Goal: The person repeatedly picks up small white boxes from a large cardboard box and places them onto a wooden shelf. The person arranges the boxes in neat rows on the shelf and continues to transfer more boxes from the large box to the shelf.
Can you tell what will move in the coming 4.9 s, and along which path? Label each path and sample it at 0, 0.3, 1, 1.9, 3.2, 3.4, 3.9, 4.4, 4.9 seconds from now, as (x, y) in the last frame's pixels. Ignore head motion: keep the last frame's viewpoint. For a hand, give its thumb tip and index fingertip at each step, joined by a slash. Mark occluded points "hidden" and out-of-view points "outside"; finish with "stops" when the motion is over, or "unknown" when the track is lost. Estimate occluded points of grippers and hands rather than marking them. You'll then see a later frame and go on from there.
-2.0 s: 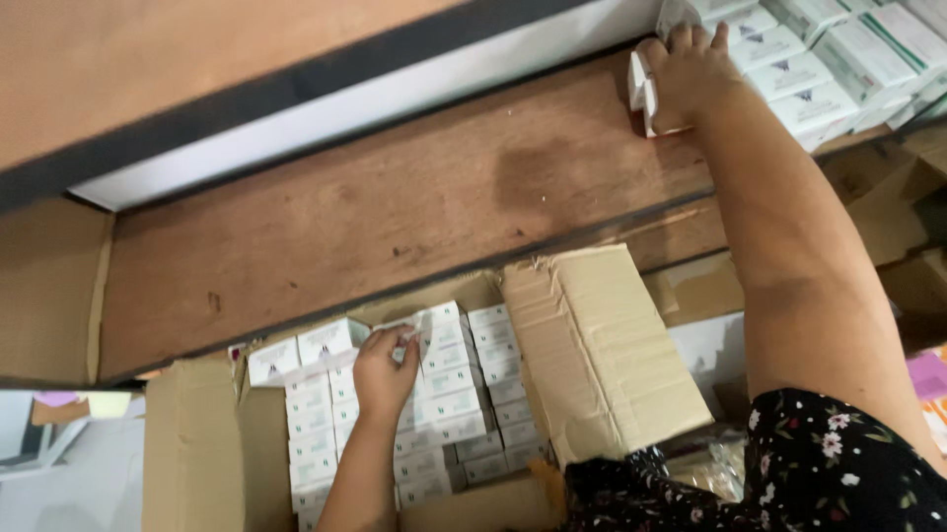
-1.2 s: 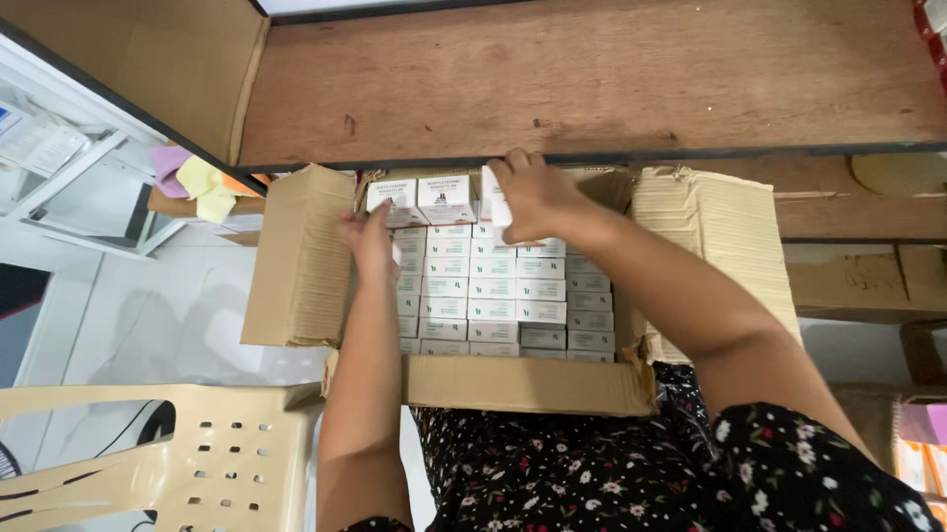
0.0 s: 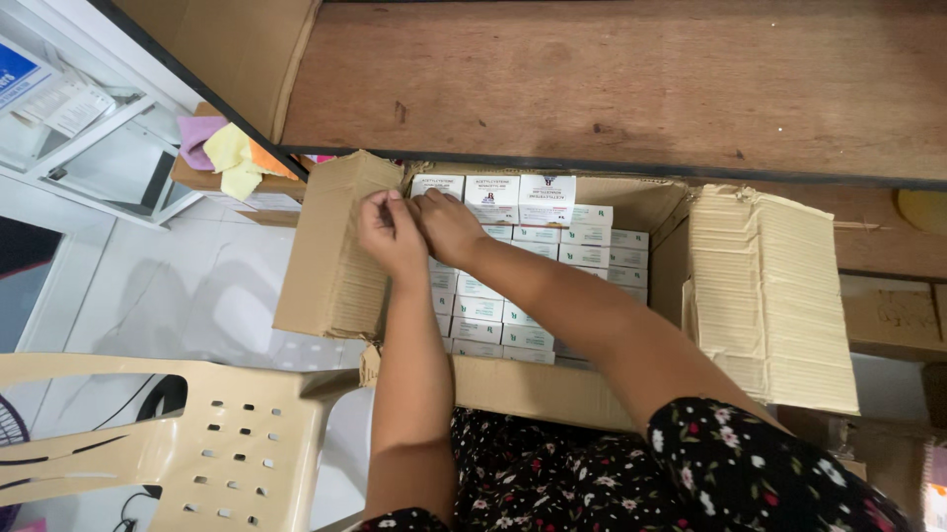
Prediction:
white medicine box with purple logo: (468, 227) (430, 224) (433, 210) stops
white medicine box with purple logo: outside outside outside (936, 119) (519, 225) stops
white medicine box with purple logo: outside outside outside outside outside outside outside outside (574, 225)
left hand: (392, 193)/(393, 195) (398, 186)/(400, 188) (494, 231)/(473, 188) (470, 208)/(454, 178) (494, 224)/(491, 188) (495, 228)/(490, 192) (513, 214)/(507, 177) (519, 209)/(513, 173) (509, 208)/(503, 173)
right hand: (421, 229)/(414, 214) (444, 248)/(428, 195) outside (855, 167)/(922, 100) (822, 139)/(835, 121) outside outside outside (568, 247)/(567, 205)

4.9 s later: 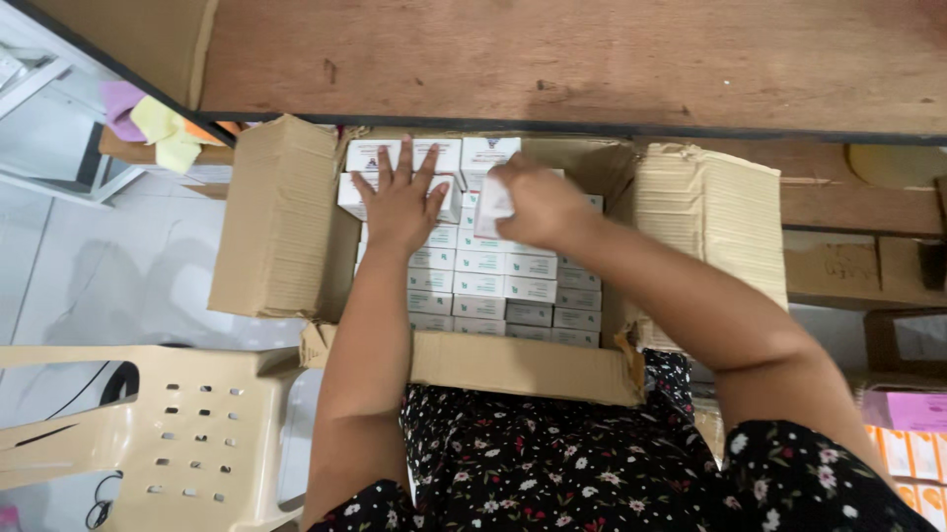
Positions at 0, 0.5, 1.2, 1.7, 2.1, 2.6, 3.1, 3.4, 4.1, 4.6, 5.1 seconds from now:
white medicine box with purple logo: (497, 207) (471, 188) (492, 195) stops
white medicine box with purple logo: hidden hidden hidden hidden outside outside outside outside outside outside (834, 17)
white medicine box with purple logo: hidden hidden hidden hidden outside outside outside outside outside outside (895, 11)
white medicine box with purple logo: hidden hidden hidden hidden outside outside outside outside outside outside (946, 39)
left hand: (446, 185)/(436, 147) (474, 185)/(462, 136) (494, 202)/(480, 153) (487, 206)/(475, 153) (503, 195)/(479, 127) (880, 94)/(926, 16) outside outside outside outside outside
right hand: (506, 224)/(502, 178) (472, 206)/(464, 172) (499, 200)/(514, 171) (520, 206)/(519, 176) (685, 218)/(695, 208) outside outside outside outside outside (926, 108)/outside

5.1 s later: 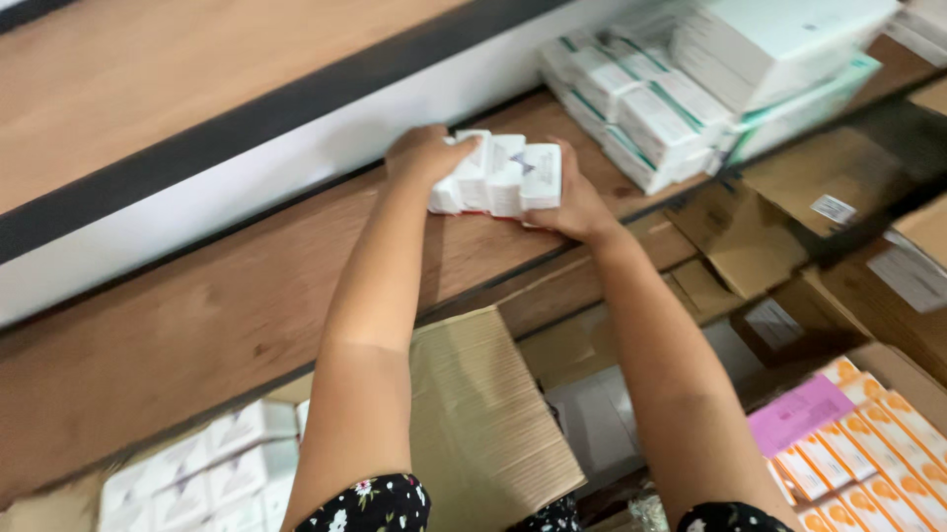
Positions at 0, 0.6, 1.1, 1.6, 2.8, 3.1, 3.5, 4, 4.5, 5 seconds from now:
white medicine box with purple logo: (444, 185) (306, 301) (260, 330) outside outside stops
white medicine box with purple logo: (472, 168) (327, 264) (347, 252) (357, 244) (348, 243) (317, 250) (286, 282) (232, 516) (246, 485) (219, 493)
white medicine box with purple logo: (505, 174) (362, 258) (379, 245) (388, 236) (382, 236) (379, 247) (377, 232) (374, 235) (375, 231) (425, 226)
white medicine box with purple logo: (540, 177) (395, 252) (406, 240) (409, 234) (406, 235) (401, 245) (401, 230) (394, 236) (395, 233) (340, 269)
left hand: (478, 141)/(444, 143) (319, 247)/(290, 249) (254, 352)/(228, 300) outside/(174, 527) (301, 328)/(273, 267) (341, 280)/(314, 247) (273, 304)/(211, 268) outside/(226, 496) (202, 525)/(222, 471) (258, 506)/(209, 446)
right hand: (523, 219)/(548, 135) (393, 299)/(384, 226) (407, 279)/(409, 216) (414, 270)/(422, 215) (418, 268)/(414, 219) (416, 276)/(403, 227) (414, 269)/(415, 213) (407, 276)/(406, 212) (410, 272)/(415, 204) (397, 286)/(428, 218)

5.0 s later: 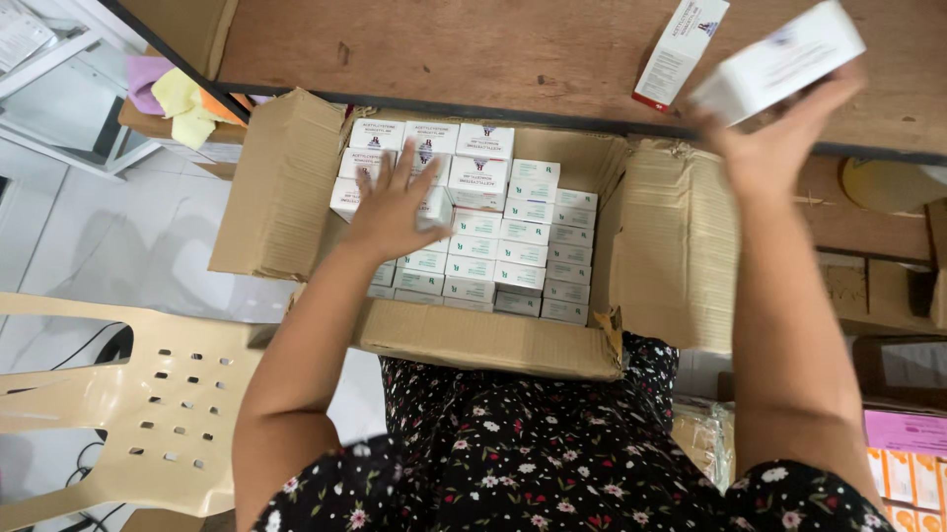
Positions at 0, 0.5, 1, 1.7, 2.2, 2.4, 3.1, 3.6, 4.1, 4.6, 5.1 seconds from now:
white medicine box with purple logo: (777, 64) (498, 205) (480, 219) (468, 215) stops
white medicine box with purple logo: (681, 52) (681, 52) (664, 73) (546, 190) (524, 175) (522, 176) (525, 165) (532, 194) (447, 267) (384, 245) (365, 244)
left hand: (455, 231)/(440, 156) (480, 233)/(502, 150) (452, 234)/(476, 207) (468, 233)/(491, 184) (480, 237)/(487, 176) (486, 242)/(489, 171) (481, 239)/(493, 170) (471, 246)/(475, 165) (309, 143)/(328, 134) (285, 147)/(309, 139) (404, 183)/(381, 137)
right hand: (701, 111)/(800, 53) (548, 220)/(556, 149) (691, 101)/(658, 30) (575, 193)/(541, 178) (540, 195)/(529, 143) (524, 212)/(532, 138) (522, 204)/(526, 140) (519, 230)/(535, 157) (432, 280)/(447, 234) (349, 251)/(366, 215) (424, 220)/(434, 180)

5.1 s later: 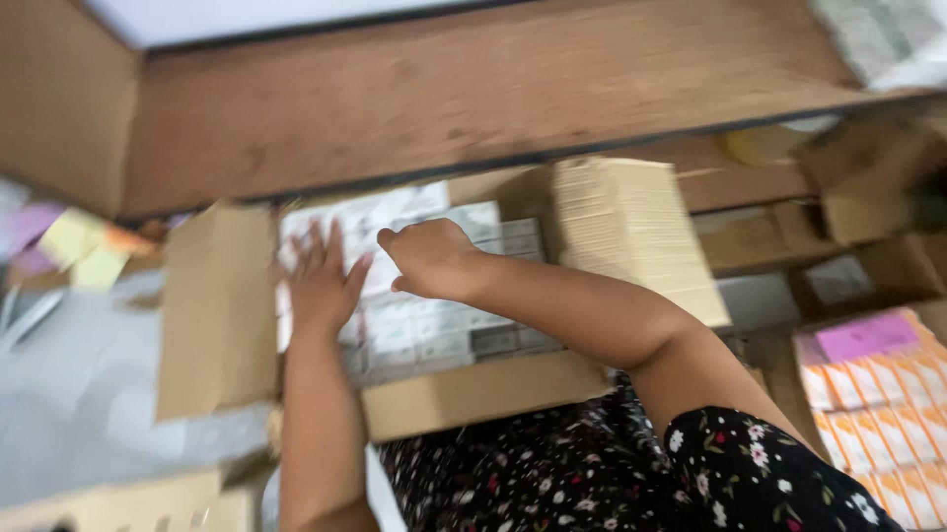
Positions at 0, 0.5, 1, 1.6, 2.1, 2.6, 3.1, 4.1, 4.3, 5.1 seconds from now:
bunch of green-striped white boxes: hidden outside outside outside (853, 58) (519, 239) (515, 238) (514, 223) (514, 206) (538, 209)
left hand: (365, 258)/(330, 220) (365, 269)/(333, 232) (354, 272)/(332, 237) (353, 264)/(332, 230) (372, 261)/(336, 223) (378, 252)/(341, 218) (381, 252)/(344, 219) (491, 247)/(470, 184) (511, 230)/(513, 183) (539, 229)/(526, 185)
right hand: (399, 289)/(399, 249) (672, 149)/(701, 112) (866, 83)/outside (893, 67)/outside (803, 104)/(881, 85) (540, 258)/(514, 224) (537, 247)/(503, 216) (532, 233)/(493, 219) (533, 233)/(514, 226) (562, 210)/(549, 190)

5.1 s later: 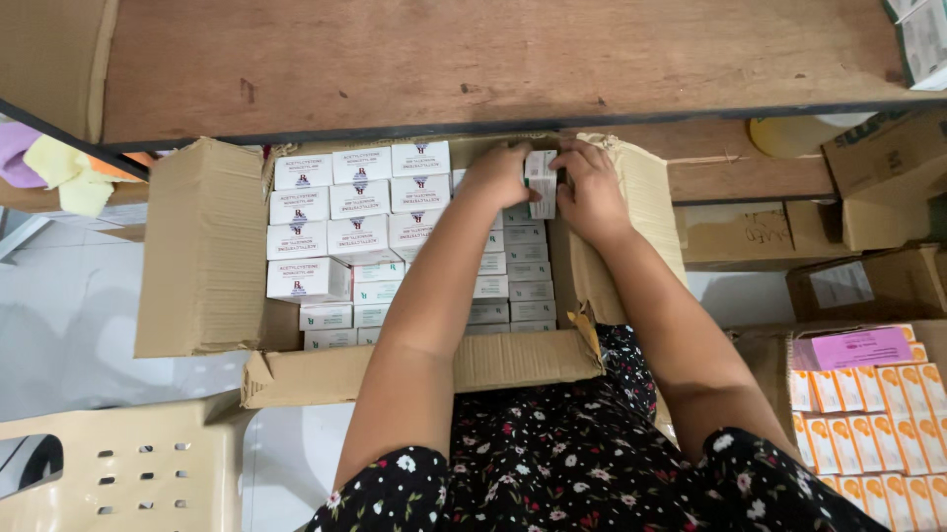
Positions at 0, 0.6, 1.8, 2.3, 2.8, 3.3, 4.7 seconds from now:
bunch of green-striped white boxes: (928, 52) (928, 52) (928, 52) (928, 52) (928, 52) (945, 36) (532, 205)
left hand: (539, 205)/(530, 156) (535, 211)/(521, 167) (551, 214)/(550, 208) (531, 238)/(538, 176) (516, 252)/(527, 187) (528, 261)/(536, 187) (524, 230)/(531, 178)
right hand: (565, 187)/(554, 164) (567, 188)/(563, 167) (574, 186)/(571, 170) (579, 184)/(580, 160) (867, 83)/outside (907, 71)/outside (561, 224)/(549, 191)

